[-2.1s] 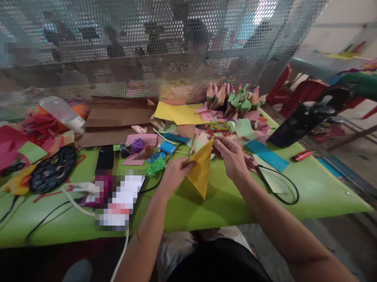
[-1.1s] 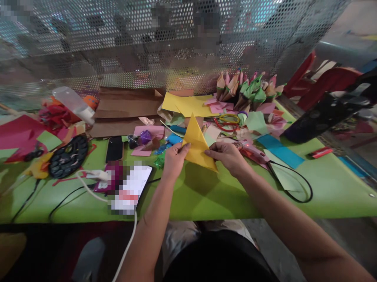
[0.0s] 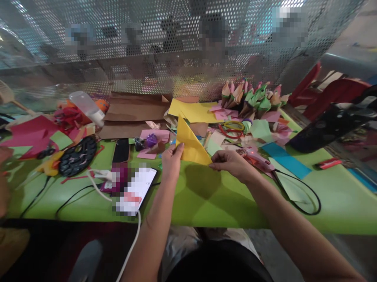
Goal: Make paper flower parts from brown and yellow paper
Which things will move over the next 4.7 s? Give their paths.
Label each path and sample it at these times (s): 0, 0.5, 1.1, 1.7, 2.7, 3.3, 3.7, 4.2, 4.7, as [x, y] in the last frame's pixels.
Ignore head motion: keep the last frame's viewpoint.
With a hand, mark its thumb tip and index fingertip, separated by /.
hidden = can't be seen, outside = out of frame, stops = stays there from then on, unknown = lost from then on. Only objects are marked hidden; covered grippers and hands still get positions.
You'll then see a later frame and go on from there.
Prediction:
folded yellow paper: [190, 144] [208, 159] [210, 163] [212, 168] [211, 169] [212, 158] [196, 142] [193, 149] [201, 157]
left hand: [184, 143]/[181, 152] [203, 154]/[199, 161] [208, 157]/[193, 165] [210, 160]/[199, 169] [210, 161]/[204, 168] [202, 154]/[195, 163] [191, 143]/[189, 153] [190, 144]/[189, 145] [201, 152]/[199, 151]
right hand: [207, 168]/[212, 165] [209, 155]/[215, 158] [212, 151]/[216, 156] [218, 146]/[221, 149] [214, 148]/[217, 150] [209, 155]/[212, 154] [207, 160]/[212, 160] [208, 157]/[212, 157] [208, 156]/[211, 159]

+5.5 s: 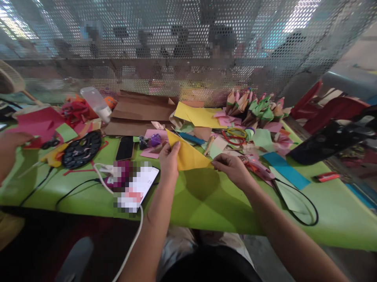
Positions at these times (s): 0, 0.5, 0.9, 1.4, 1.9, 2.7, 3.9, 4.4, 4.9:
folded yellow paper: [188, 155] [195, 158] [193, 165] [196, 161] [199, 157] [204, 145] [220, 157] stops
left hand: [182, 141]/[180, 144] [190, 144]/[188, 146] [185, 143]/[184, 147] [171, 138]/[175, 143] unknown
right hand: [209, 162]/[214, 167] [210, 162]/[211, 164] [209, 166]/[212, 170] [212, 163]/[218, 167] [218, 158]/[220, 163] [216, 154]/[215, 148] [213, 158]/[210, 157] [211, 159]/[210, 158] [206, 161]/[207, 161]

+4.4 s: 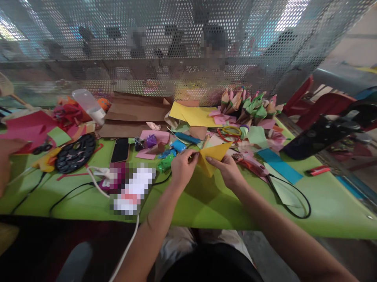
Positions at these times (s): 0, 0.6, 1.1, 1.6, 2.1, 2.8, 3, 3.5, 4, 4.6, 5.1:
right hand: [206, 158]/[205, 157] [201, 160]/[202, 160] [200, 163]/[203, 161] [202, 161]/[205, 158] [204, 159]/[204, 157] [205, 159]/[205, 161] [202, 162]/[204, 164] [197, 166]/[200, 166] [199, 160]/[203, 159] stops

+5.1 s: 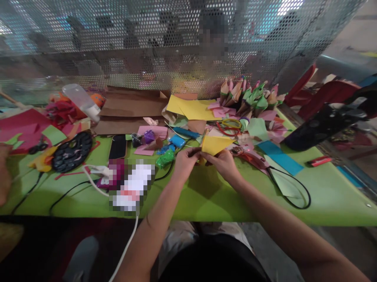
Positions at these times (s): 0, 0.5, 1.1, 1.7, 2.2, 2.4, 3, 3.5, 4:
folded yellow paper: [214, 145] [212, 145] [210, 145] [210, 143] [210, 143] [209, 142] [209, 143] [211, 143] [205, 150]
left hand: [202, 153]/[204, 150] [201, 153]/[202, 150] [200, 155]/[199, 152] [199, 155]/[200, 151] [201, 155]/[199, 150] [199, 155]/[199, 150] [198, 155]/[199, 150] [202, 154]/[199, 150] [188, 151]/[191, 147]
right hand: [199, 154]/[202, 154] [200, 155]/[201, 153] [200, 154]/[202, 155] [199, 155]/[201, 152] [199, 154]/[201, 152] [199, 155]/[200, 152] [199, 155]/[200, 153] [199, 154]/[201, 155] [215, 144]/[219, 137]

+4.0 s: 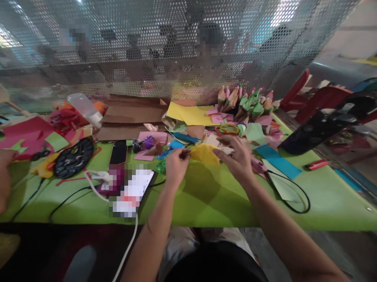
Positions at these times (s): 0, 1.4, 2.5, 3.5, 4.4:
folded yellow paper: [204, 154] [211, 166] [212, 165] [211, 164] [208, 168]
left hand: [187, 156]/[191, 152] [194, 158]/[198, 158] [194, 155]/[193, 154] [191, 152]/[188, 152] [197, 157]/[201, 157]
right hand: [214, 149]/[217, 142] [208, 153]/[209, 157] [210, 152]/[212, 155] [210, 151]/[212, 156] [207, 153]/[208, 159]

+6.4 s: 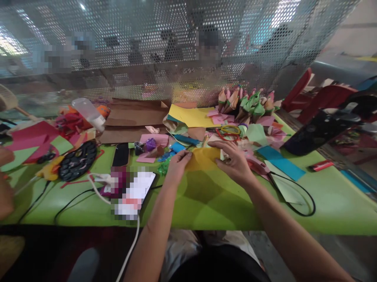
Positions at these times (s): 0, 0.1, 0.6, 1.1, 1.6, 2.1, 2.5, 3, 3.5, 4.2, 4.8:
folded yellow paper: [203, 159] [203, 160] [211, 169] [212, 171] [210, 167] [206, 166] [204, 162] [197, 159] [193, 156] [199, 157] [200, 159]
left hand: [194, 153]/[192, 158] [193, 154]/[190, 157] [202, 159]/[199, 162] [206, 160]/[205, 166] [202, 156]/[203, 160] [198, 154]/[200, 153] [197, 153]/[197, 152] [190, 149]/[190, 150] [185, 147]/[184, 149] [188, 148]/[188, 150] [190, 149]/[189, 151]
right hand: [220, 162]/[206, 147] [220, 161]/[207, 146] [211, 158]/[207, 154] [211, 157]/[204, 158] [211, 158]/[202, 153] [208, 160]/[198, 153] [207, 164]/[198, 156] [206, 165]/[203, 159] [211, 159]/[210, 150] [216, 150]/[218, 146] [211, 153]/[212, 152]

